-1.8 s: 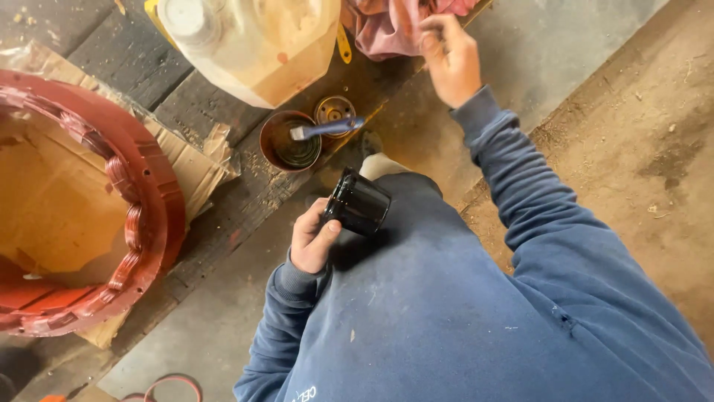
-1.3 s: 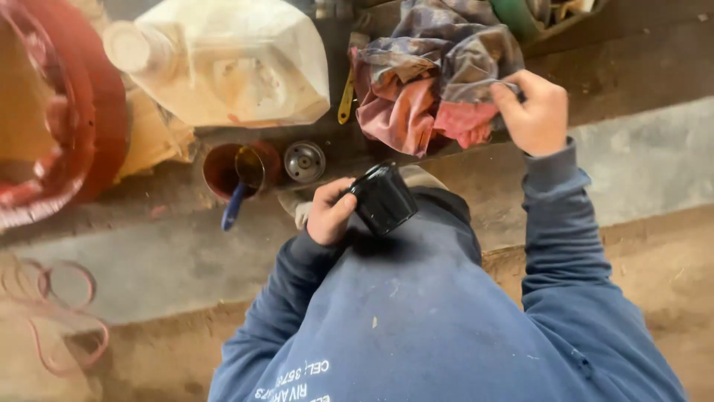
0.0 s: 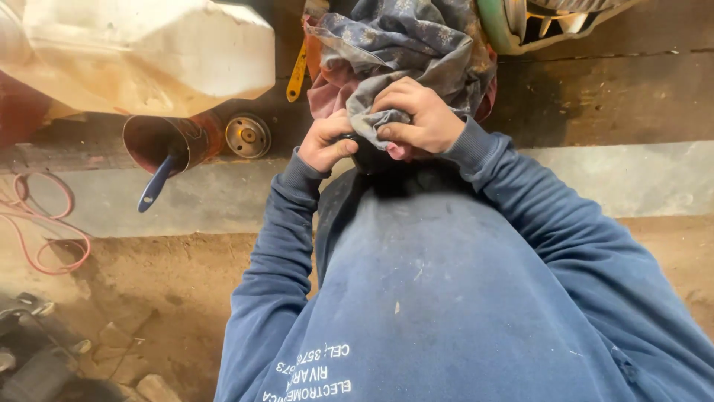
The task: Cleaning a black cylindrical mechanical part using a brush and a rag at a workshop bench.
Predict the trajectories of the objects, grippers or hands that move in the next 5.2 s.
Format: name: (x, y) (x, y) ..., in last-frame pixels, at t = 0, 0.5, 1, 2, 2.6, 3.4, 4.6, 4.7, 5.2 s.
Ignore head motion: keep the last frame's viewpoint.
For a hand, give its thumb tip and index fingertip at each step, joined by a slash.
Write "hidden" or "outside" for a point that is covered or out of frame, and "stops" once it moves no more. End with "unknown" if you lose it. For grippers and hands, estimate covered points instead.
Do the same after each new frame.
black cylindrical part: (371, 155) (370, 152) (370, 147) (370, 149) (361, 158) (355, 152) (367, 131) (371, 132) (362, 135)
grey and pink patterned rag: (402, 58) (396, 68) (402, 71) (409, 73) (419, 76) (414, 48) (392, 58) (389, 47) (392, 40)
left hand: (357, 148)/(365, 133) (354, 138)/(358, 138) (349, 138)/(355, 138) (351, 144)/(354, 143) (347, 143)/(354, 136) (337, 140)/(346, 138) (360, 120)/(357, 106) (359, 119)/(356, 106) (341, 129)/(343, 105)
right hand: (383, 134)/(377, 110) (385, 141)/(380, 126) (415, 120)/(397, 108) (412, 124)/(389, 114) (379, 140)/(373, 125) (369, 143)/(366, 127) (381, 115)/(380, 101) (384, 109)/(382, 97) (391, 110)/(381, 96)

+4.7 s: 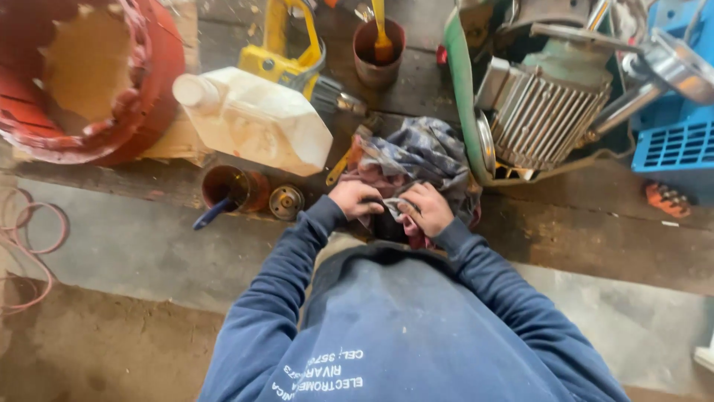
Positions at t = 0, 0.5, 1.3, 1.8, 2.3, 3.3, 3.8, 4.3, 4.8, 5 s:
black cylindrical part: (386, 222) (383, 219) (389, 219) (386, 220) (384, 221) (374, 228) (373, 227) (372, 227) (375, 225) (361, 224)
left hand: (380, 211)/(379, 202) (369, 212)/(374, 196) (379, 215)/(375, 205) (374, 214)/(375, 205) (382, 219)/(376, 206) (371, 218)/(372, 210) (369, 223)/(366, 216) (360, 231)/(359, 218) stops
right hand: (401, 206)/(400, 199) (405, 208)/(400, 197) (413, 205)/(417, 197) (381, 223)/(377, 209) (402, 211)/(402, 200) (386, 216)/(382, 204) (376, 220)/(371, 209) (400, 209)/(394, 201) (399, 212)/(394, 199) (379, 233)/(371, 210)

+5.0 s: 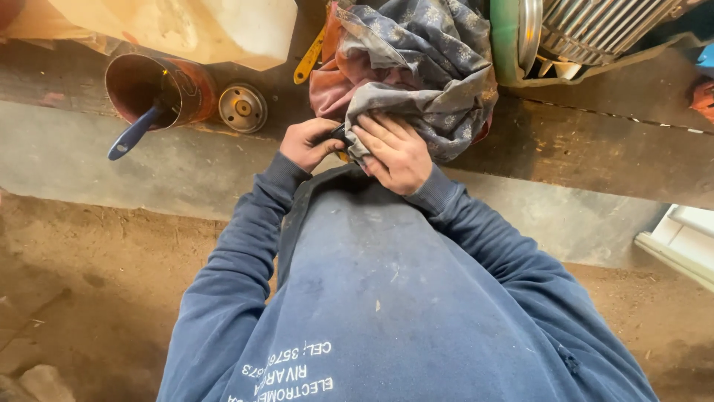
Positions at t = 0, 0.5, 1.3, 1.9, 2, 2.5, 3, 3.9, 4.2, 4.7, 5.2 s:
black cylindrical part: (344, 138) (350, 135) (360, 130) (366, 134) (364, 136) (356, 138) (353, 144) (359, 146) (361, 147) (356, 148) (352, 149)
grey and pink patterned rag: (407, 70) (410, 73) (405, 65) (402, 65) (399, 72) (400, 71) (396, 71) (395, 72) (421, 62) (427, 68) (416, 67)
left hand: (343, 146)/(342, 129) (348, 143)/(346, 130) (352, 136)/(347, 120) (347, 150)/(346, 132) (346, 149)/(344, 130) (345, 157)/(343, 126) (344, 159)/(342, 134) (347, 158)/(344, 135) (349, 158)/(347, 137) (345, 154)/(342, 137) (336, 167)/(336, 145)
right hand: (368, 157)/(358, 126) (358, 157)/(353, 119) (379, 129)/(383, 100) (420, 84)/(406, 94) (402, 115)/(386, 131) (376, 123)/(374, 129) (371, 126)/(364, 113) (349, 161)/(337, 148) (366, 114)/(361, 105) (351, 160)/(348, 145) (355, 115)/(360, 107)

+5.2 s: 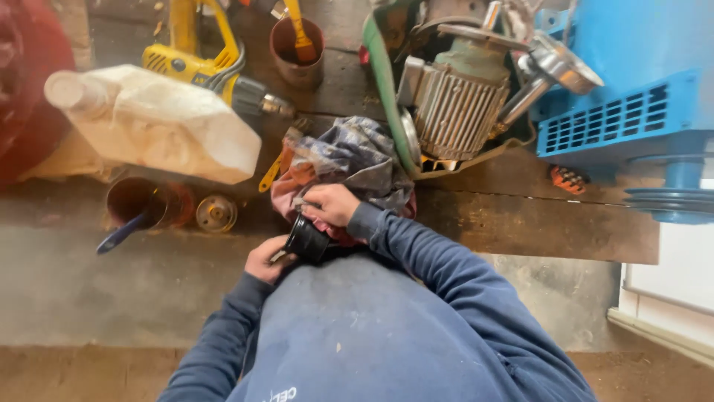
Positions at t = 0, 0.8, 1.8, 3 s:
black cylindrical part: (307, 240) hidden (295, 236) (300, 226)
grey and pink patterned rag: (346, 173) (329, 178) (331, 179) (337, 183)
left hand: (294, 257)/(293, 238) (298, 263)/(297, 244) (301, 244)/(295, 216) (307, 236)/(298, 212)
right hand: (304, 209)/(308, 204) (294, 262)/(285, 252) (302, 247)/(293, 221) (308, 216)/(308, 210)

